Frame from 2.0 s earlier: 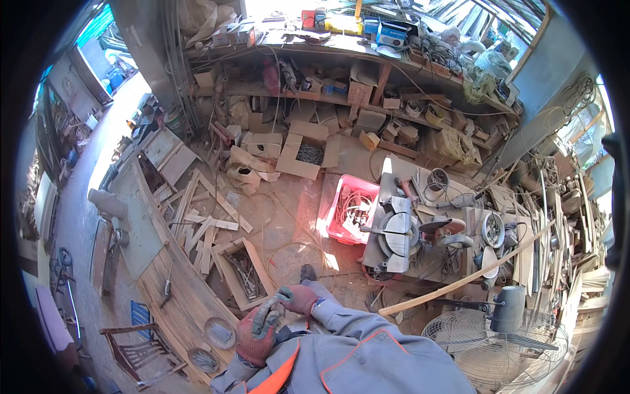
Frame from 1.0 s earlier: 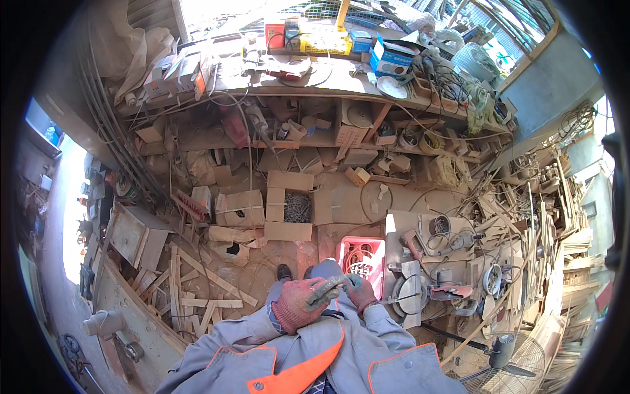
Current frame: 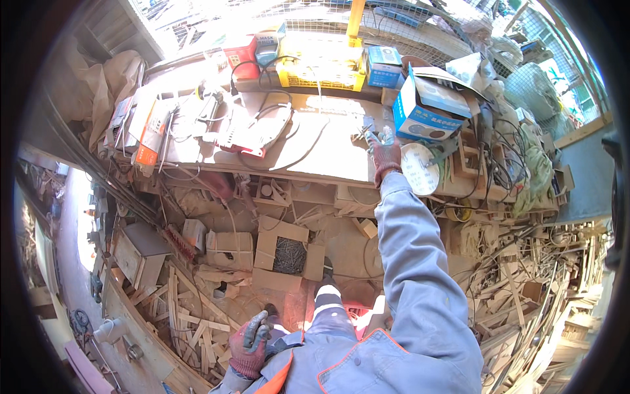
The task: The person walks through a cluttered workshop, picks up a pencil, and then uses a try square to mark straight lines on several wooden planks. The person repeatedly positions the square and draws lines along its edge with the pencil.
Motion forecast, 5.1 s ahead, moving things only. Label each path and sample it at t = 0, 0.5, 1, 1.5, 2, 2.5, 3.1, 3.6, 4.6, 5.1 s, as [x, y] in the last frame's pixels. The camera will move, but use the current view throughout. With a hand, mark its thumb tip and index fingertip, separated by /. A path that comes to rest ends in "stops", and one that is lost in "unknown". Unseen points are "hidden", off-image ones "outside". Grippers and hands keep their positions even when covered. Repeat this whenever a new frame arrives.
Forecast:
left hand: [265, 330]/[263, 316] [289, 306]/[285, 293] [295, 301]/[293, 288] [302, 306]/[298, 286] [260, 331]/[244, 313] [188, 379]/[173, 370] outside outside outside outside
right hand: [370, 136]/[384, 129] [344, 157]/[357, 138] [338, 170]/[340, 154] [356, 133]/[357, 120] [329, 190]/[331, 172] [209, 316]/[202, 314] [179, 351]/[179, 353] [191, 383]/[195, 383] outside outside

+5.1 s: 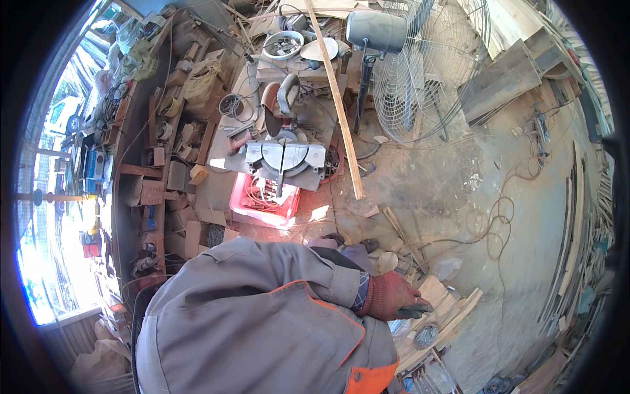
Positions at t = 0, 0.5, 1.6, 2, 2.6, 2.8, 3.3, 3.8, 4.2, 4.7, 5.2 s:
left hand: [403, 319]/[428, 306] [456, 311]/[475, 299] [549, 241]/[550, 248] [556, 265]/[552, 268] [550, 334]/[545, 337] [541, 348]/[535, 354] [520, 386]/[515, 391] outside outside outside outside
right hand: [402, 329]/[399, 329] [412, 321]/[408, 322] [439, 275]/[437, 275] [465, 265]/[460, 262] [486, 311]/[484, 306] [483, 310]/[483, 305] [493, 334]/[492, 331] [456, 373]/[457, 372] outside outside outside

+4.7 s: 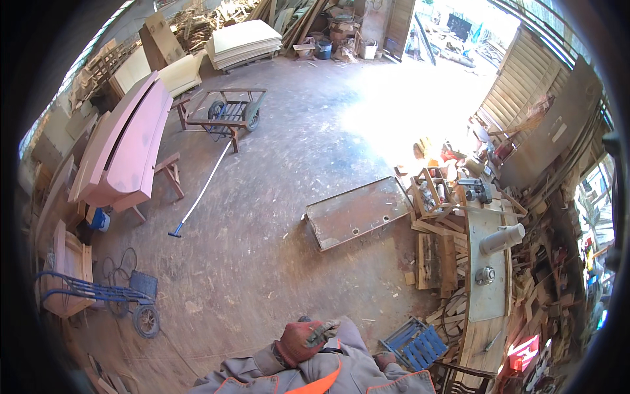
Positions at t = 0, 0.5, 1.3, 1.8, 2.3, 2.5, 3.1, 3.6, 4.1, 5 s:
left hand: [324, 340]/[329, 326] [299, 214]/[299, 201] [279, 84]/[280, 83] [288, 53]/[289, 51] [292, 32]/[293, 32] [293, 26]/[294, 24] [290, 19]/[291, 18] [285, 21]/[285, 21] [285, 29]/[284, 31] [287, 28]/[286, 31]
right hand: [373, 360]/[375, 359] [353, 280]/[353, 283] [332, 191]/[335, 197] [321, 119]/[320, 122] [326, 69]/[325, 72] [319, 68]/[318, 70] [312, 44]/[313, 46] [301, 35]/[303, 40] [299, 50]/[301, 56] [297, 48]/[298, 49]

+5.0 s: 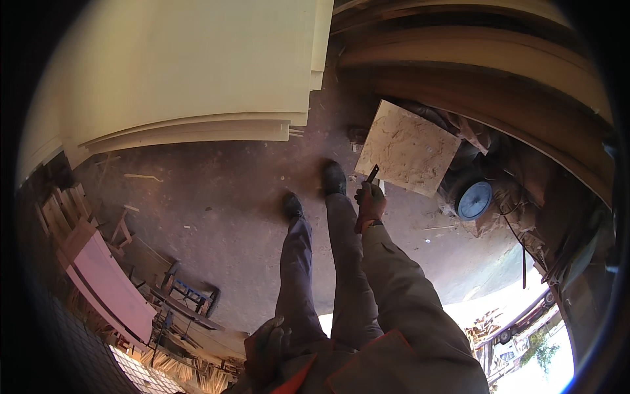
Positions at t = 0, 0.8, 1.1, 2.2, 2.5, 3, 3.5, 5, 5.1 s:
small dark metal blade: [372, 174] outside outside hidden hidden hidden hidden outside outside
left hand: [280, 330]/[278, 320] outside outside outside outside outside stops
right hand: [365, 183]/[363, 184] outside outside outside outside outside stops

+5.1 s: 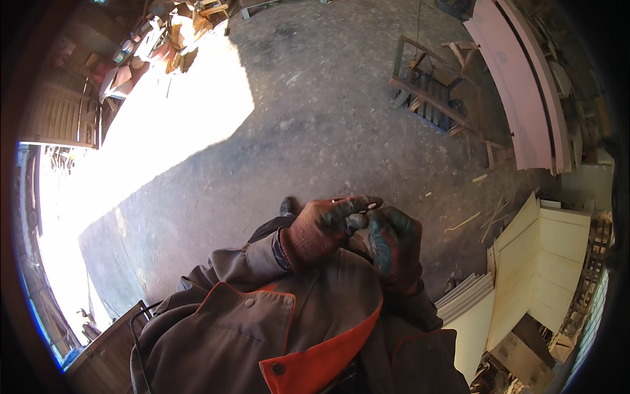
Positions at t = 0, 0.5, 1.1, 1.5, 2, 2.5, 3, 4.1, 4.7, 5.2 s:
small dark metal blade: [354, 202] [359, 210] [358, 215] [357, 211] [334, 190] [304, 145] [328, 47] hidden hidden hidden
short pencil: [372, 207] [369, 215] [365, 222] [363, 218] [344, 193] [311, 145] [335, 39] hidden hidden hidden
left hand: [364, 223]/[374, 208] [359, 232]/[368, 213] [354, 236]/[364, 215] [351, 230]/[357, 211] [331, 212]/[344, 192] [304, 164]/[316, 146] [329, 57]/[335, 49] outside outside outside
right hand: [375, 218]/[370, 220] [372, 229]/[368, 230] [371, 236]/[366, 232] [369, 230]/[364, 227] [348, 204]/[342, 208] [315, 152]/[313, 159] [340, 42]/[336, 46] outside outside outside

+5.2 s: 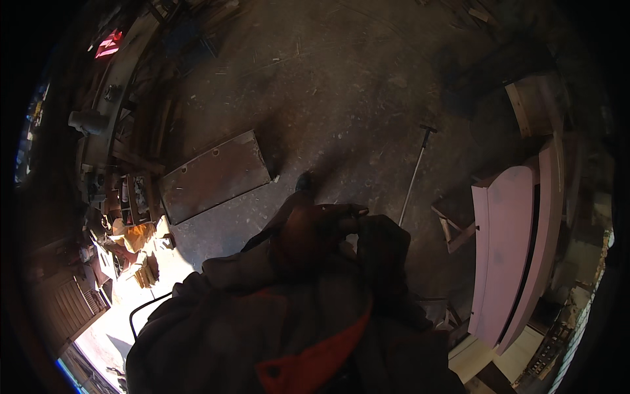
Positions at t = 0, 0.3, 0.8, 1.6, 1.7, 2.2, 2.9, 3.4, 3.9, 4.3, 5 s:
left hand: [352, 240]/[366, 217] [359, 121]/[372, 102] outside outside outside outside outside outside outside outside unknown
right hand: [355, 233]/[355, 225] [376, 106]/[369, 115] outside outside outside outside outside outside outside outside unknown

